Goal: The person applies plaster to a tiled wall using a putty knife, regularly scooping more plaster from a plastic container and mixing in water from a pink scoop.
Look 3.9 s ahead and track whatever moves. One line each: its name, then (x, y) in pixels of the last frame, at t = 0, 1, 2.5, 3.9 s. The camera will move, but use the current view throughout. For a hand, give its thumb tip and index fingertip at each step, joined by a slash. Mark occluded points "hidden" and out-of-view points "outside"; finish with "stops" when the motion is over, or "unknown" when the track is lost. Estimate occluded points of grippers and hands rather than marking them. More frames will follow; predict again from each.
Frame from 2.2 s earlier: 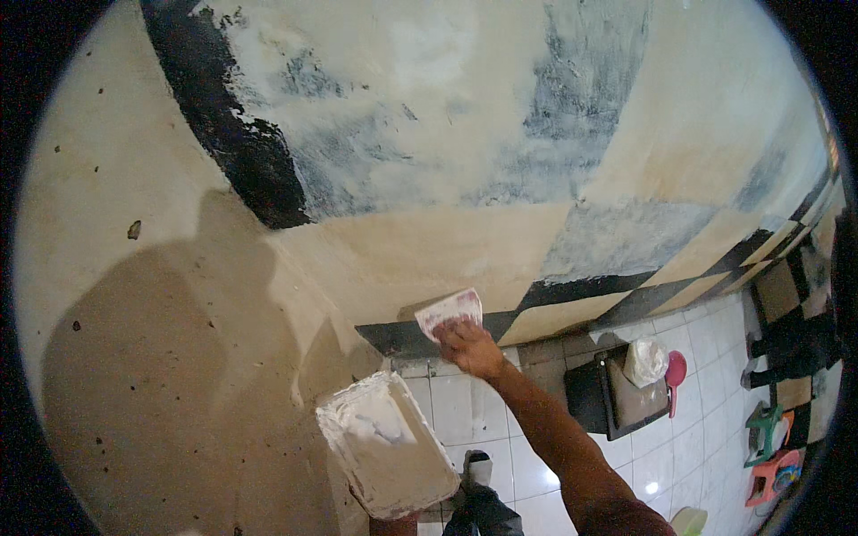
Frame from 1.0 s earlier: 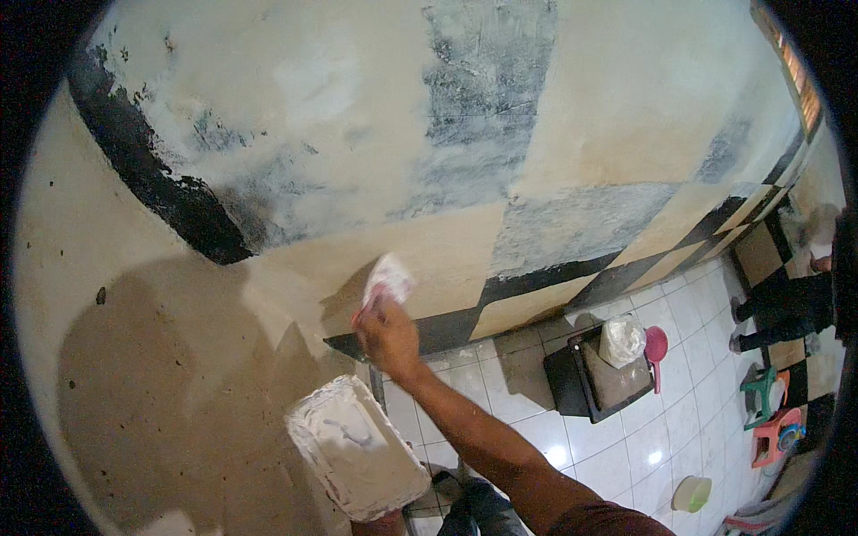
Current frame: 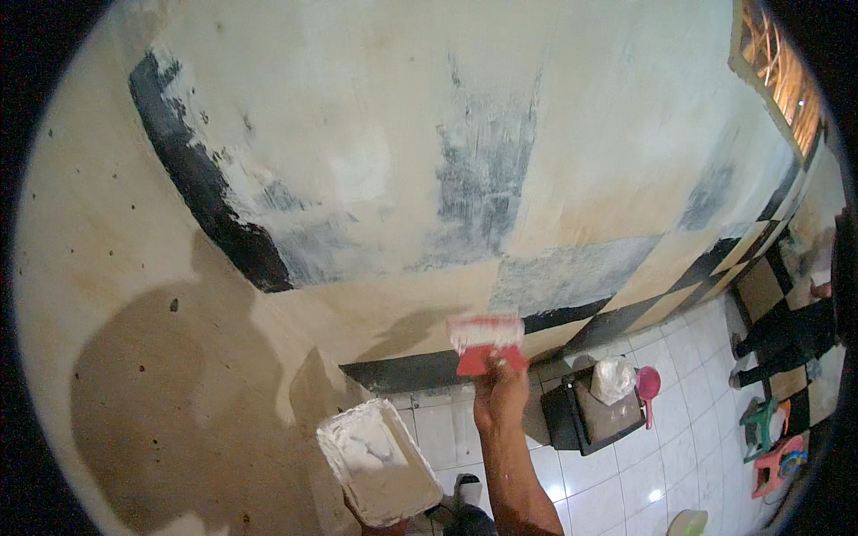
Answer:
red plastic putty knife: (487, 344) (487, 263) (501, 440) (459, 495)
rectangular plastic plaster container: (378, 462) (375, 457) (409, 450) (452, 464)
left hand: (366, 446)/(363, 435) (383, 443)/(380, 427) (359, 461)/(408, 425) (383, 465)/(452, 418)
right hand: (493, 356)/(502, 342) (492, 251)/(490, 252) (579, 405)/(573, 377) (500, 467)/(493, 441)

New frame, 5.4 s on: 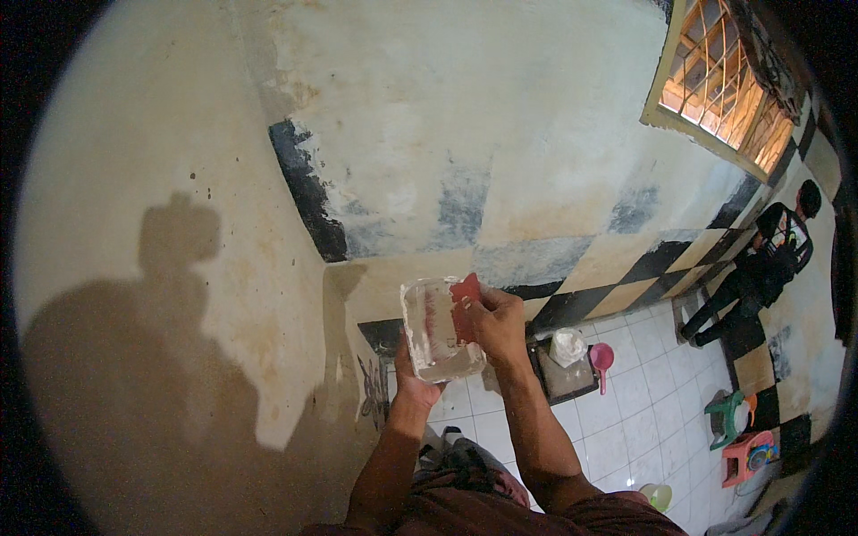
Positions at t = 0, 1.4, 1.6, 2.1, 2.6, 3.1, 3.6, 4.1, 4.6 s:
red plastic putty knife: (450, 312) (477, 318) (487, 325) (517, 330) (539, 304) (515, 300) (535, 262) (514, 293) (529, 290)
rectangular plastic plaster container: (437, 331) (441, 327) (451, 331) (471, 330) (478, 322) (452, 343) hidden hidden hidden
left hand: (405, 327)/(435, 310) (411, 322)/(441, 305) (423, 326)/(451, 311) (445, 329)/(471, 317) (453, 324)/(471, 314) (429, 351)/(442, 338) unknown
right hand: (467, 298)/(460, 298) (496, 309)/(492, 309) (508, 315)/(505, 316) (536, 329)/(533, 318) (551, 309)/(546, 303) (520, 301)/(517, 298) (541, 264)/(538, 261) (517, 290)/(514, 289) (536, 292)/(535, 286)

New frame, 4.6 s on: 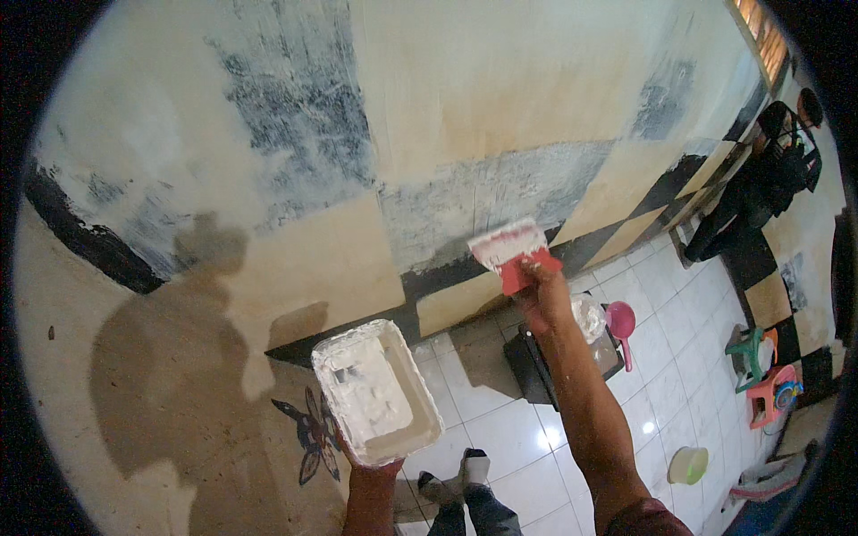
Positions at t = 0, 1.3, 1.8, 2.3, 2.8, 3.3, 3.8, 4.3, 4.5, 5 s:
red plastic putty knife: (513, 255) (522, 194) (398, 232) (565, 160) (587, 196) (421, 261) (413, 201) (584, 177) (408, 226) (580, 164)
right hand: (526, 256)/(522, 245) (528, 204)/(534, 196) (407, 263)/(412, 238) (546, 176)/(555, 176) (563, 211)/(570, 209) (424, 277)/(428, 264) (400, 229)/(411, 218) (550, 196)/(560, 195) (401, 250)/(411, 238) (562, 180)/(569, 180)

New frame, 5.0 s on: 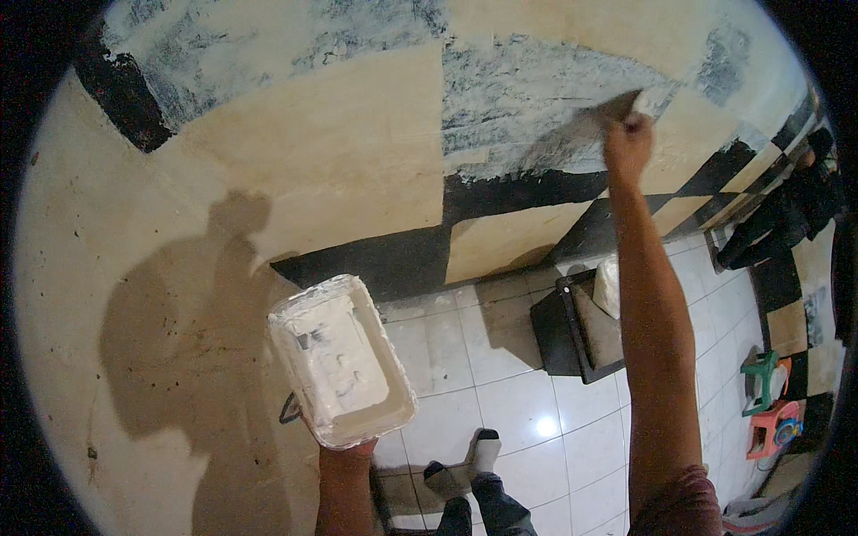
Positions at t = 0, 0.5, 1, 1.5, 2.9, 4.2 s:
red plastic putty knife: (635, 109) (479, 175) (514, 102) (605, 164) (404, 327) (352, 364)
rectangular plastic plaster container: (342, 360) (342, 365) (339, 366) (341, 373) (364, 343) (317, 368)
left hand: (302, 382)/(339, 338) (304, 388)/(352, 340) (305, 383)/(336, 342) (301, 387)/(338, 354) (311, 367)/(343, 327) (278, 374)/(306, 348)
right hand: (613, 123)/(621, 125) (478, 203)/(469, 182) (494, 124)/(506, 116) (590, 170)/(592, 175) (420, 315)/(425, 297) (382, 362)/(383, 335)

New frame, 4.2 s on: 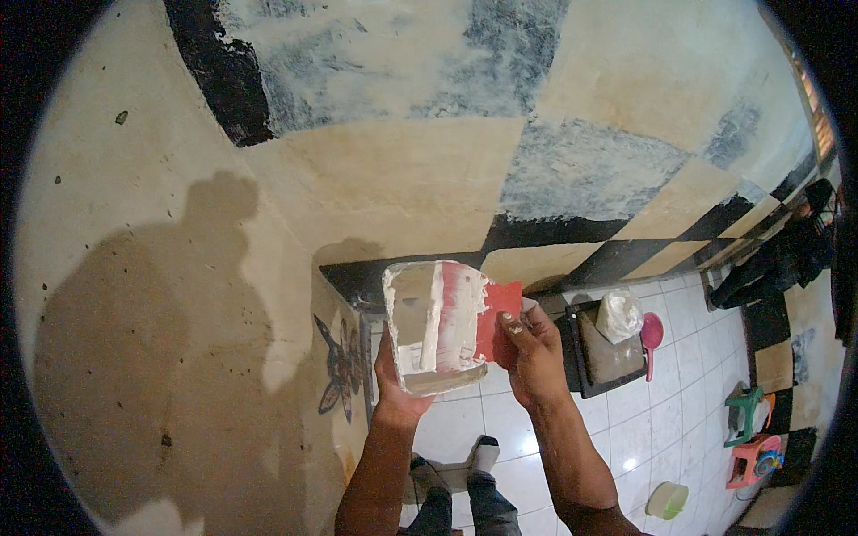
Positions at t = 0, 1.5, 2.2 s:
red plastic putty knife: (477, 319) (482, 163) (527, 202)
rectangular plastic plaster container: (429, 328) (375, 337) (374, 351)
left hand: (391, 332)/(421, 312) (333, 345)/(357, 320) (334, 358)/(355, 332)
right hand: (507, 315)/(503, 300) (454, 191)/(460, 181) (522, 196)/(531, 195)

